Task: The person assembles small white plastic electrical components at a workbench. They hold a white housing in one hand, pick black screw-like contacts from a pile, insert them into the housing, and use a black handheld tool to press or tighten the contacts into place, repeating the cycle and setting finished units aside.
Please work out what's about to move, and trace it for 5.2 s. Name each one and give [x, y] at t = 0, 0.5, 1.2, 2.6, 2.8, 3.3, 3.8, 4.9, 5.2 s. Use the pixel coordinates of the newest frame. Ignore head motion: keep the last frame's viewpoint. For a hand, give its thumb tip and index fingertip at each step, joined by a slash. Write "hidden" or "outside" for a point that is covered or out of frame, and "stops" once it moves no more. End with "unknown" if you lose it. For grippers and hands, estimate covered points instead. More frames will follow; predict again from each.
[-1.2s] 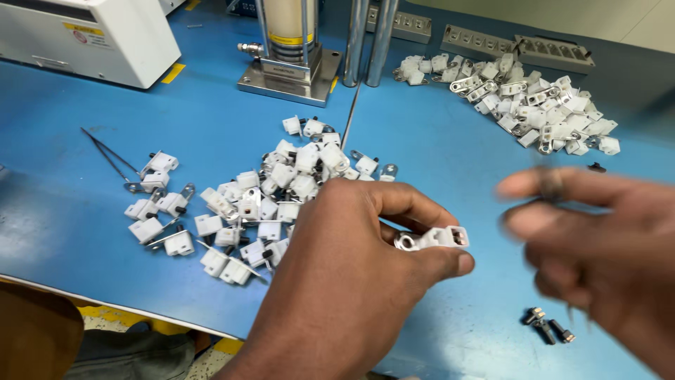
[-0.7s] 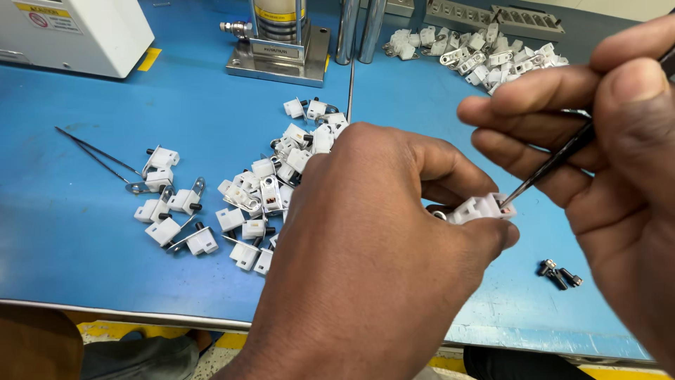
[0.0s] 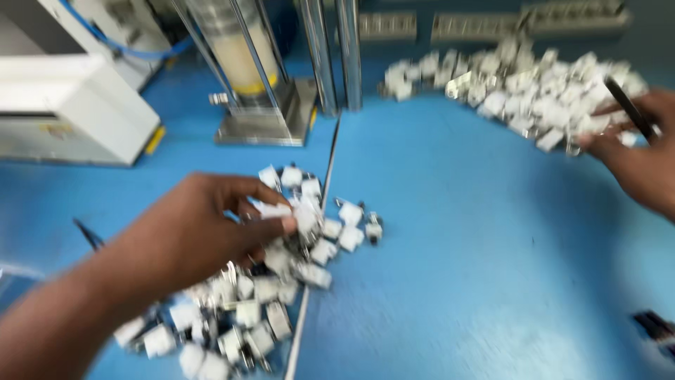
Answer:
black metal tweezers: [630, 108] [644, 186] outside [632, 276] [652, 139] [615, 185] outside outside outside
white plastic housing with metal tab: [271, 211] [287, 250] stops
white plastic housing with metal tab: hidden [575, 196] [495, 378] [484, 330] [279, 192] hidden hidden hidden hidden
white plastic housing with metal tab: hidden hidden hidden hidden hidden [575, 213] [512, 375] outside [546, 330]
left hand: [293, 228]/[279, 225] [493, 287]/[436, 206] outside [506, 351]/[495, 306] [320, 209]/[314, 180] [436, 220]/[421, 163] outside/[553, 370] outside outside/[565, 340]
right hand: [581, 141]/[603, 128] [599, 198]/[594, 200] [614, 379]/outside outside/[650, 205] [602, 157]/[616, 158] [595, 226]/[601, 227] outside outside outside

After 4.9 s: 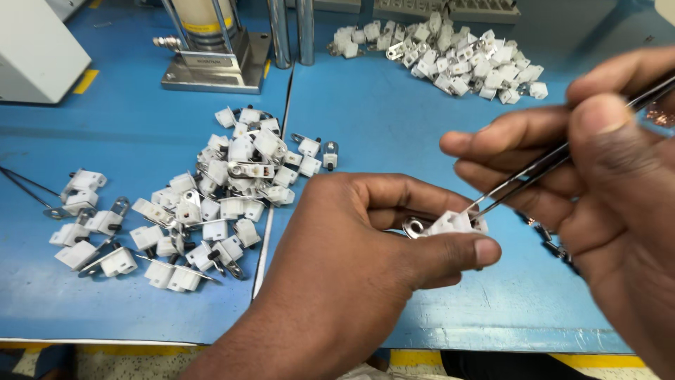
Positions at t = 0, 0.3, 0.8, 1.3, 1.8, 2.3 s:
black metal tweezers: [548, 161] [543, 153] [393, 43] [452, 104] [526, 229] [514, 160]
white plastic housing with metal tab: [448, 225] [456, 198] [249, 123] hidden hidden hidden
white plastic housing with metal tab: hidden hidden hidden hidden [454, 231] [410, 226]
black contact with copper tip: [477, 223] [500, 155] hidden hidden hidden hidden
black contact with copper tip: [480, 258] [480, 258] hidden hidden hidden [429, 210]
left hand: [484, 253]/[464, 234] [489, 219]/[468, 207] [282, 122]/[276, 129] [384, 142]/[362, 108] [487, 253]/[468, 238] [448, 246]/[430, 238]
right hand: [606, 91]/[573, 85] [597, 113]/[565, 107] [390, 59]/[405, 63] [421, 129]/[444, 151] [482, 257]/[487, 247] [457, 212]/[468, 201]

